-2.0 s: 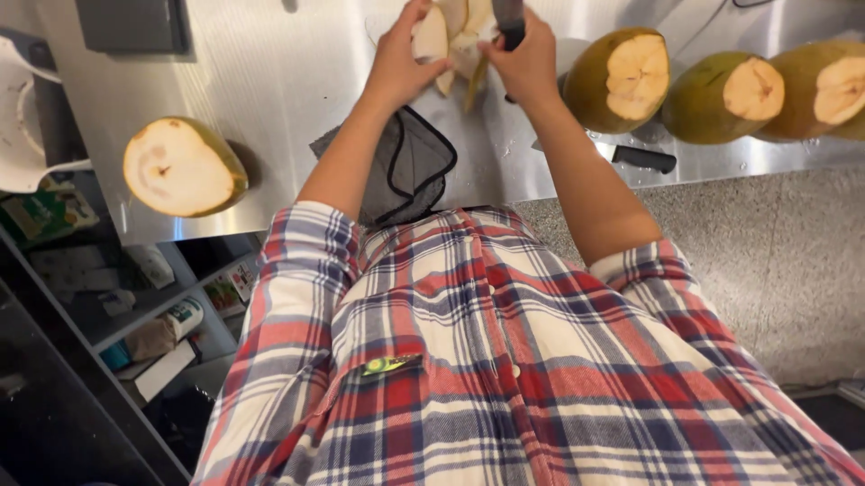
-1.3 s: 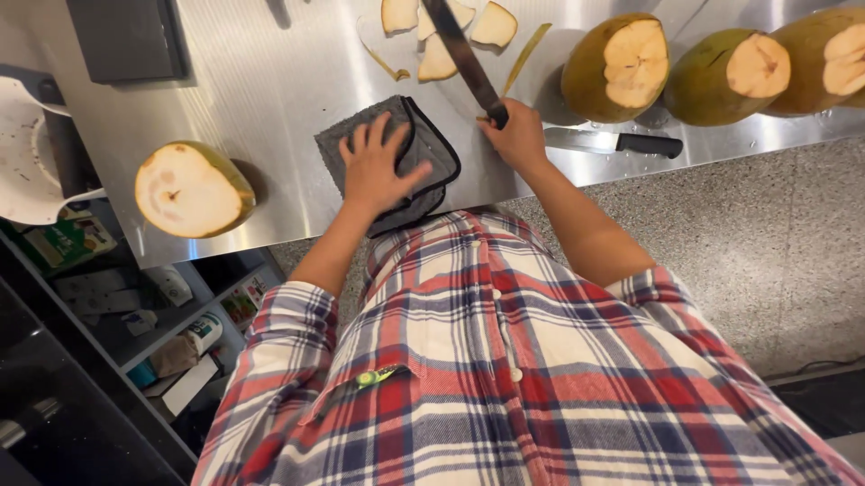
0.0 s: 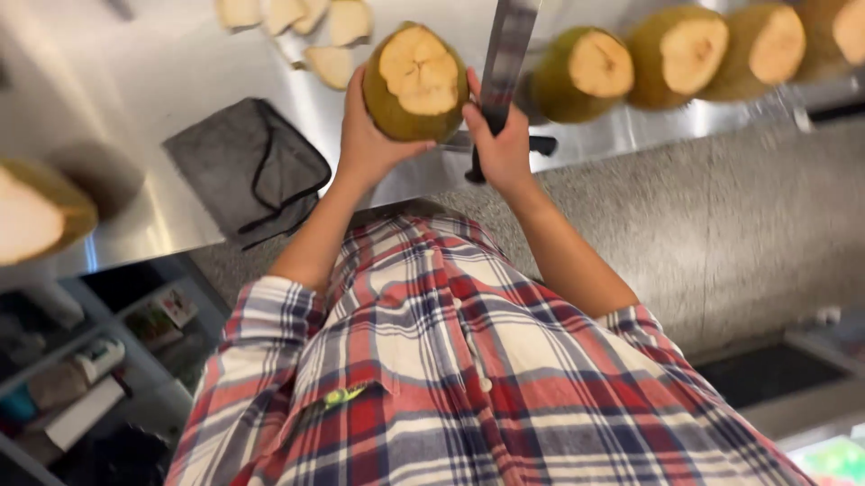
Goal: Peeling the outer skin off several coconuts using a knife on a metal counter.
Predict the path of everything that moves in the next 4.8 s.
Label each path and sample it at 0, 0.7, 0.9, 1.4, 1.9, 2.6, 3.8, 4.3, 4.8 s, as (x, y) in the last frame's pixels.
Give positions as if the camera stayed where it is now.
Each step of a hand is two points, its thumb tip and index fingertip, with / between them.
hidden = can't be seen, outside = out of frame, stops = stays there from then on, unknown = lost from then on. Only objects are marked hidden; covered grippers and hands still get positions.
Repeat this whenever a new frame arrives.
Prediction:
long black-handled knife: (504, 68) (287, 122) (273, 136) (217, 151) (249, 164) (293, 178) (272, 150) (253, 149) (267, 146)
green coconut: (415, 84) (220, 204) (200, 207) (208, 198) (205, 190) (207, 189) (211, 189) (185, 210) (176, 197)
left hand: (428, 143)/(360, 63) (245, 213)/(168, 182) (245, 205)/(196, 174) (254, 199)/(208, 174) (254, 189)/(218, 166) (255, 191)/(222, 169) (254, 198)/(217, 176) (194, 226)/(146, 182) (236, 210)/(166, 178)
right hand: (468, 110)/(472, 76) (290, 173)/(285, 170) (312, 176)/(321, 178) (286, 213)/(294, 202) (307, 223)/(312, 211) (339, 232)/(345, 219) (311, 190)/(309, 168) (263, 184)/(260, 166) (276, 188)/(281, 177)

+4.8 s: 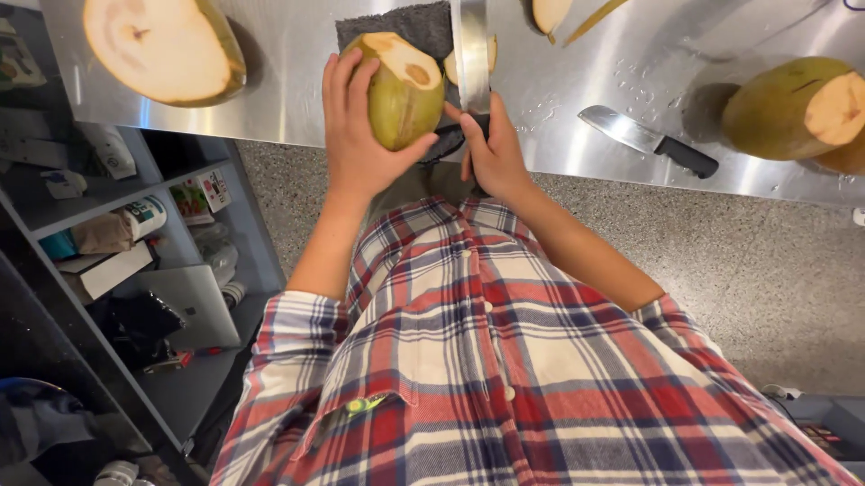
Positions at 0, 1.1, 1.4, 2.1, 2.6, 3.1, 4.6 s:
long black-handled knife: (474, 65) (440, 87) (435, 79) (435, 78) (466, 56) (484, 67) (441, 75)
green coconut: (393, 92) (390, 93) (383, 83) (378, 88) (366, 103) (407, 104) (395, 89)
left hand: (424, 125)/(381, 66) (424, 121)/(385, 70) (423, 119)/(386, 67) (404, 117)/(363, 64) (378, 152)/(315, 66) (403, 131)/(363, 60) (434, 114)/(388, 66)
right hand: (466, 115)/(467, 104) (478, 165)/(486, 144) (467, 152)/(474, 123) (466, 148)/(477, 117) (463, 101)/(464, 80) (476, 119)/(490, 99) (480, 158)/(490, 144)

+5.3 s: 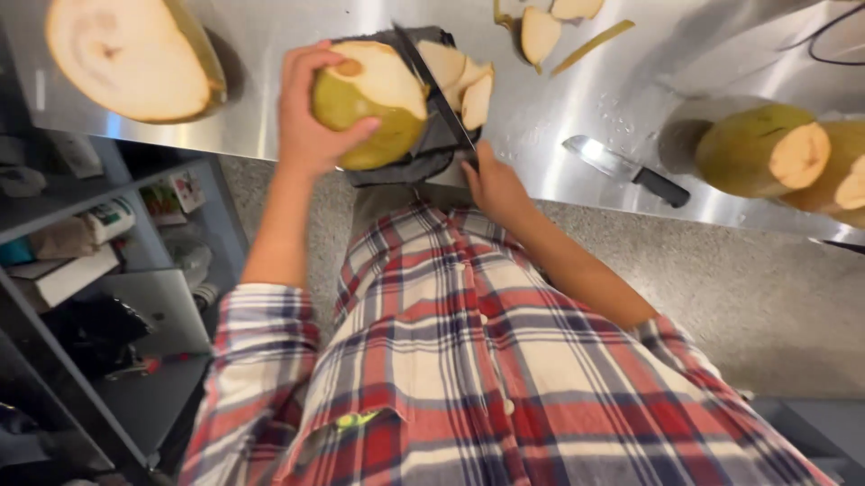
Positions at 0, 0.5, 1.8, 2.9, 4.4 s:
long black-handled knife: (442, 105) (454, 92) (452, 126) (430, 84) (400, 90)
green coconut: (369, 105) (378, 134) (403, 126) (404, 116) (364, 106)
left hand: (373, 108)/(331, 51) (383, 149)/(332, 64) (446, 159)/(405, 108) (431, 139)/(386, 84) (395, 137)/(322, 76)
right hand: (466, 166)/(477, 150) (453, 141)/(449, 131) (476, 192)/(486, 179) (453, 155)/(465, 128) (430, 145)/(443, 133)

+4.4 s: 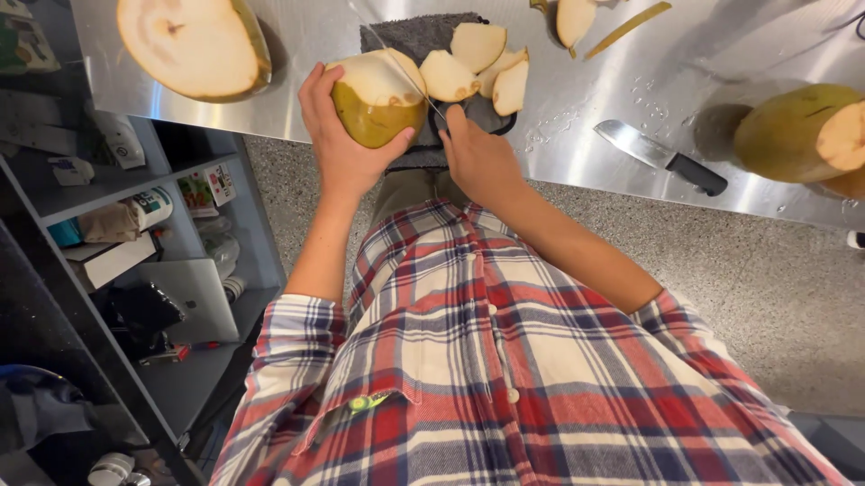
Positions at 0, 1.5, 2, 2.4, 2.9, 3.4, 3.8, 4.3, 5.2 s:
long black-handled knife: (414, 84) (429, 68) (444, 91) (472, 94) (501, 96) (454, 79) (451, 81) (461, 111) (481, 79)
green coconut: (377, 99) (398, 92) (385, 107) (398, 116) (422, 112) (424, 105) (419, 101) (420, 96) (367, 114)
left hand: (408, 129)/(337, 70) (420, 123)/(366, 59) (401, 146)/(350, 72) (407, 164)/(372, 80) (414, 129)/(390, 72) (448, 123)/(408, 78) (442, 118)/(404, 72) (439, 115)/(405, 65) (359, 149)/(325, 89)
right hand: (443, 137)/(455, 126) (455, 123)/(457, 86) (460, 149)/(473, 101) (471, 127)/(470, 100) (492, 139)/(495, 109) (474, 155)/(488, 145) (472, 153)/(484, 138) (476, 175)/(488, 160) (478, 132)/(485, 131)

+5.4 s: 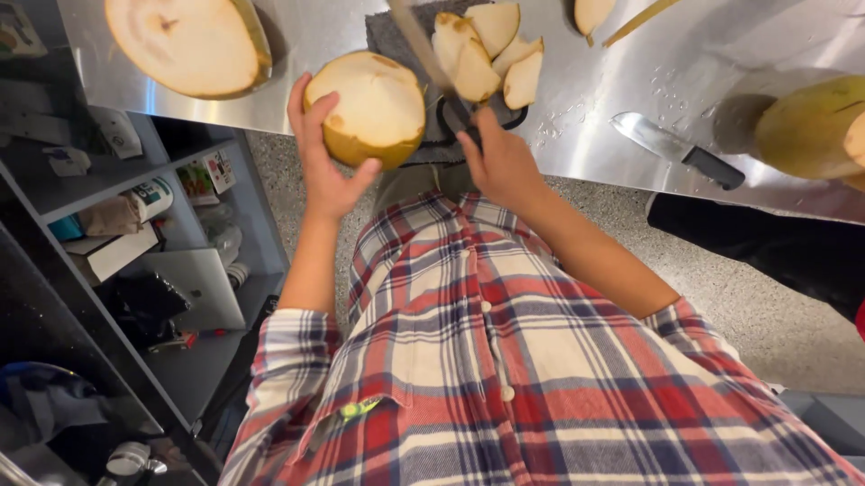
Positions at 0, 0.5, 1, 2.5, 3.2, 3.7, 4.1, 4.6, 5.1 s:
long black-handled knife: (434, 65) (425, 69) (436, 49) (453, 63) (450, 48) (465, 82) (454, 79) (452, 63) (463, 74)
green coconut: (365, 109) (388, 88) (396, 74) (415, 84) (421, 72) (422, 54) (425, 68) (418, 70) (390, 105)
left hand: (376, 154)/(335, 96) (414, 106)/(369, 56) (436, 96)/(385, 40) (426, 120)/(386, 50) (440, 120)/(388, 34) (440, 110)/(400, 28) (441, 109)/(399, 29) (422, 106)/(389, 23) (388, 150)/(359, 53)
right hand: (462, 137)/(475, 123) (448, 129)/(461, 114) (457, 127)/(470, 109) (469, 133)/(486, 114) (457, 124)/(478, 90) (475, 155)/(490, 140) (461, 153)/(478, 128) (457, 123)/(474, 106) (462, 137)/(481, 121)

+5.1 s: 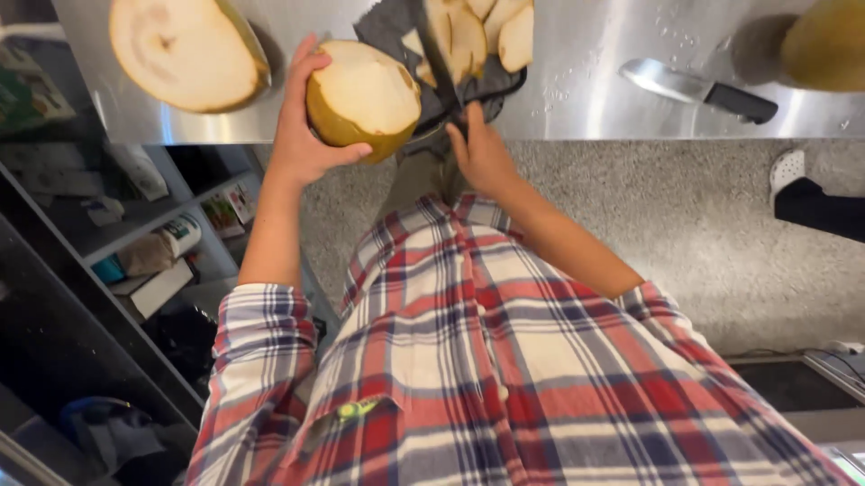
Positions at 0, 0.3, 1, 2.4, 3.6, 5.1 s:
long black-handled knife: (441, 65) (443, 67) (588, 11) outside outside outside
green coconut: (362, 101) (368, 124) (458, 100) outside outside outside
bunch of coconut husk slices: (473, 35) (473, 35) (473, 35) (473, 35) (492, 25) outside
left hand: (373, 148)/(330, 58) (383, 186)/(303, 81) (376, 78)/(430, 53) (320, 19)/(305, 14) (457, 54)/outside (707, 117)/(715, 51)
right hand: (450, 128)/(466, 109) (442, 110)/(451, 69) (540, 99)/(555, 38) outside (524, 64)/outside outside

